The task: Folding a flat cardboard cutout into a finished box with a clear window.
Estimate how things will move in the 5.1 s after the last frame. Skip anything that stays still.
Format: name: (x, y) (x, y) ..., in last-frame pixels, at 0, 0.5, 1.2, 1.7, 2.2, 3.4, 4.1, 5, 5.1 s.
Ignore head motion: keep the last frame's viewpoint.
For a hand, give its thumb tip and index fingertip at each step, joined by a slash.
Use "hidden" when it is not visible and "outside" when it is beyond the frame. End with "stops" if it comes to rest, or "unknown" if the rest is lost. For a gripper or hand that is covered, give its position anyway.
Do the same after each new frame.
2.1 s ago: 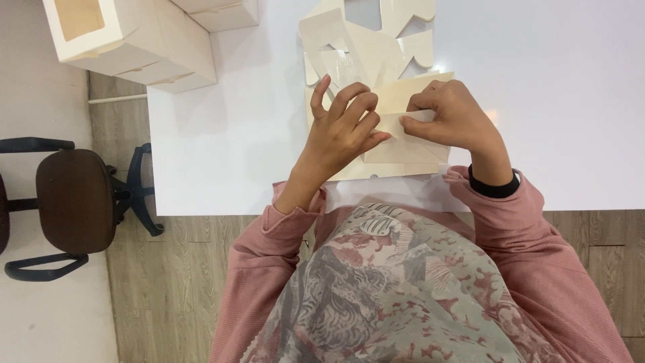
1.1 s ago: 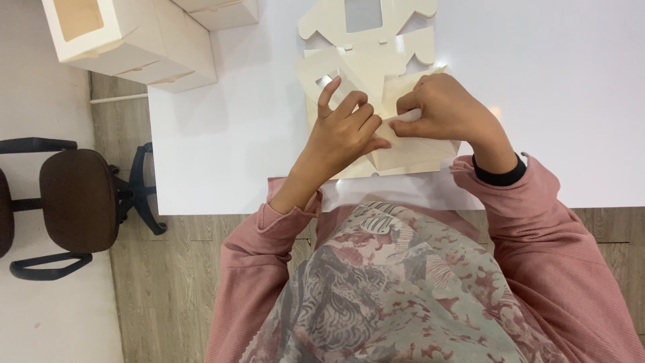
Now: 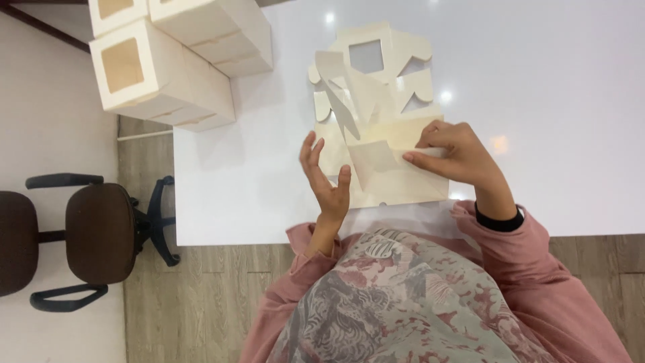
cream cardboard box with clear window: (388, 151) (402, 157) (369, 148) (373, 160) (366, 155) (384, 155) (378, 147) (373, 152) (370, 154)
left hand: (347, 166)/(322, 138) (377, 173)/(374, 142) (353, 179)/(328, 160) (302, 202)/(297, 185) (342, 177)/(322, 150) (339, 173)/(355, 158) (332, 121)/(332, 128) (337, 131)/(354, 140) (338, 130)/(345, 120)
right hand: (408, 157)/(415, 159) (405, 153)/(414, 163) (354, 199)/(354, 192) (462, 125)/(461, 111) (405, 170)/(400, 154) (437, 131)/(404, 142) (433, 113)/(422, 119) (407, 109)/(421, 134) (394, 119)/(396, 92)

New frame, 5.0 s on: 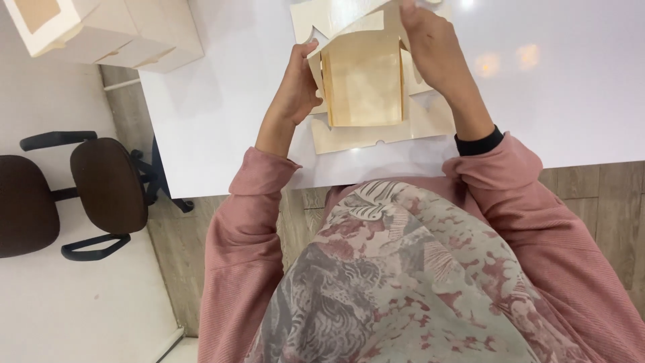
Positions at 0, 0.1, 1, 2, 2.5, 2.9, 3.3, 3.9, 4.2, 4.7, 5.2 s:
cream cardboard box with clear window: (363, 71) (361, 74) (365, 72) (370, 100) (371, 94) (370, 93) (368, 96) (367, 100) (367, 97) (349, 112) (347, 132)
left hand: (313, 44)/(339, 56) (313, 42)/(328, 30) (338, 79)/(332, 40) (350, 71)/(350, 52) (338, 80)/(339, 47) (340, 78)/(343, 48) (335, 70)/(345, 49) (345, 70)/(354, 43) (345, 70)/(354, 41) (332, 87)/(335, 43) (340, 156)/(324, 99)
right hand: (405, 0)/(425, 39) (387, 17)/outside (378, 106)/(394, 25) (396, 92)/(404, 64) (406, 69)/(418, 58) (397, 58)/(399, 58) (398, 59)/(395, 63) (403, 68)/(398, 73) (411, 68)/(403, 69) (369, 96)/(383, 75) (341, 157)/(337, 125)

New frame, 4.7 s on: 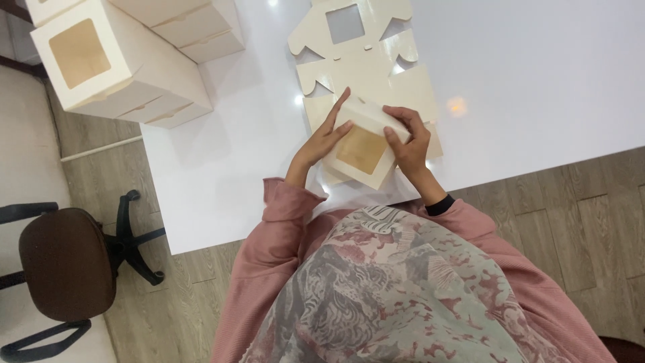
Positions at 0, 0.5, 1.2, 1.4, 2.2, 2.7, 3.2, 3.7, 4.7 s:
cream cardboard box with clear window: (365, 143) (365, 160) (371, 165) (371, 164) (364, 158) (363, 155) (362, 151) (356, 141) (354, 117)
left hand: (353, 121)/(349, 89) (360, 182)/(340, 135) (376, 198)/(349, 153) (378, 198)/(350, 153) (361, 192)/(335, 150) (350, 192)/(337, 148) (349, 187)/(337, 148) (339, 173)/(330, 138) (312, 112)/(307, 92)
right hand: (386, 126)/(392, 110) (366, 180)/(363, 151) (378, 200)/(376, 151) (375, 199)/(373, 151) (376, 195)/(360, 145) (375, 188)/(374, 138) (377, 183)/(362, 136) (370, 163)/(365, 114) (381, 123)/(407, 90)

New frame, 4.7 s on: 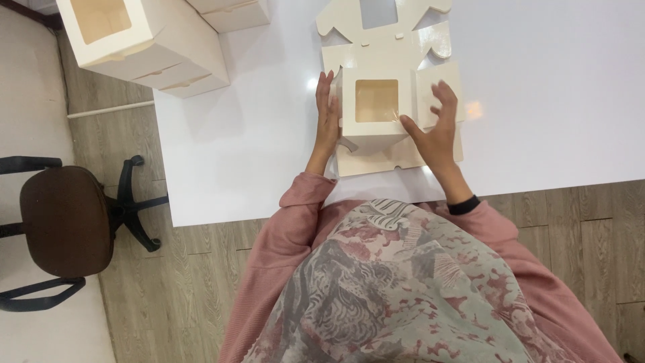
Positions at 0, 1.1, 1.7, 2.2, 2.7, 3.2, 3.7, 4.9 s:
cream cardboard box with clear window: (376, 107) (378, 83) (374, 77) (374, 76) (376, 75) (377, 76) (387, 79) (389, 80)
left hand: (333, 97)/(331, 74) (376, 99)/(367, 51) (371, 88)/(362, 38) (373, 91)/(360, 31) (375, 87)/(362, 32) (375, 93)/(362, 37) (378, 120)/(385, 84) (377, 89)/(349, 61)
right hand: (403, 116)/(436, 85) (382, 83)/(392, 84) (381, 93)/(382, 63) (377, 69)/(385, 55) (378, 86)/(384, 63) (378, 89)/(395, 77) (419, 119)/(423, 105) (411, 106)/(427, 85)

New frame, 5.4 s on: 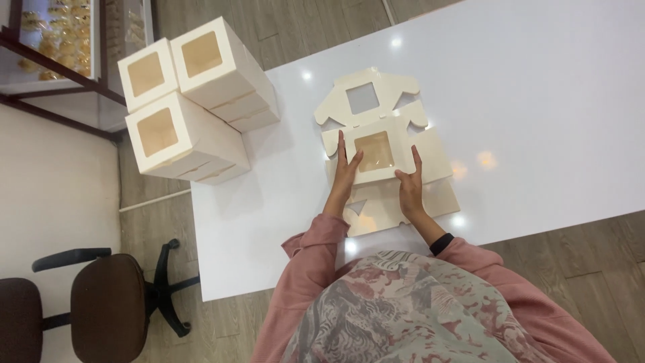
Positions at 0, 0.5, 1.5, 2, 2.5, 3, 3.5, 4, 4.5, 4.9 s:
cream cardboard box with clear window: (378, 152) (380, 157) (383, 176) (388, 196) (385, 208) (385, 207) (390, 213) (395, 225) stops
left hand: (361, 149)/(339, 130) (358, 137)/(346, 135) (362, 157)/(362, 156) (373, 179)/(365, 157) (365, 207)/(360, 188) (367, 207)/(366, 192) (357, 211)/(373, 197) (355, 211)/(375, 205) (359, 211)/(375, 207) (357, 217)/(373, 204)
right hand: (399, 173)/(416, 148) (398, 162)/(406, 151) (401, 156)/(406, 153) (408, 172)/(418, 158) (393, 201)/(402, 191) (387, 206)/(395, 194) (368, 215)/(372, 198) (369, 225)/(376, 214) (367, 232)/(373, 229) (375, 224)/(378, 221)

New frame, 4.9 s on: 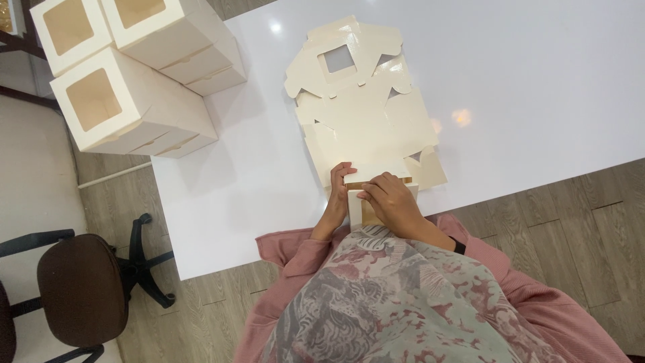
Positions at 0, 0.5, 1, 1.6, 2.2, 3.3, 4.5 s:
cream cardboard box with clear window: (381, 196) (382, 199) (384, 200) (386, 204) (382, 201) (280, 166) (249, 124)
left hand: (340, 186)/(356, 172) (337, 190)/(354, 175) (341, 185)/(351, 173) (366, 183)/(356, 173) (356, 180)/(357, 172) (290, 207)/(267, 198) (278, 141)/(266, 129)
right hand: (359, 193)/(362, 190) (386, 192)/(388, 185) (399, 174)/(394, 174) (405, 169)/(405, 166) (397, 167)/(397, 166) (318, 170)/(325, 171) (315, 167)/(302, 143)

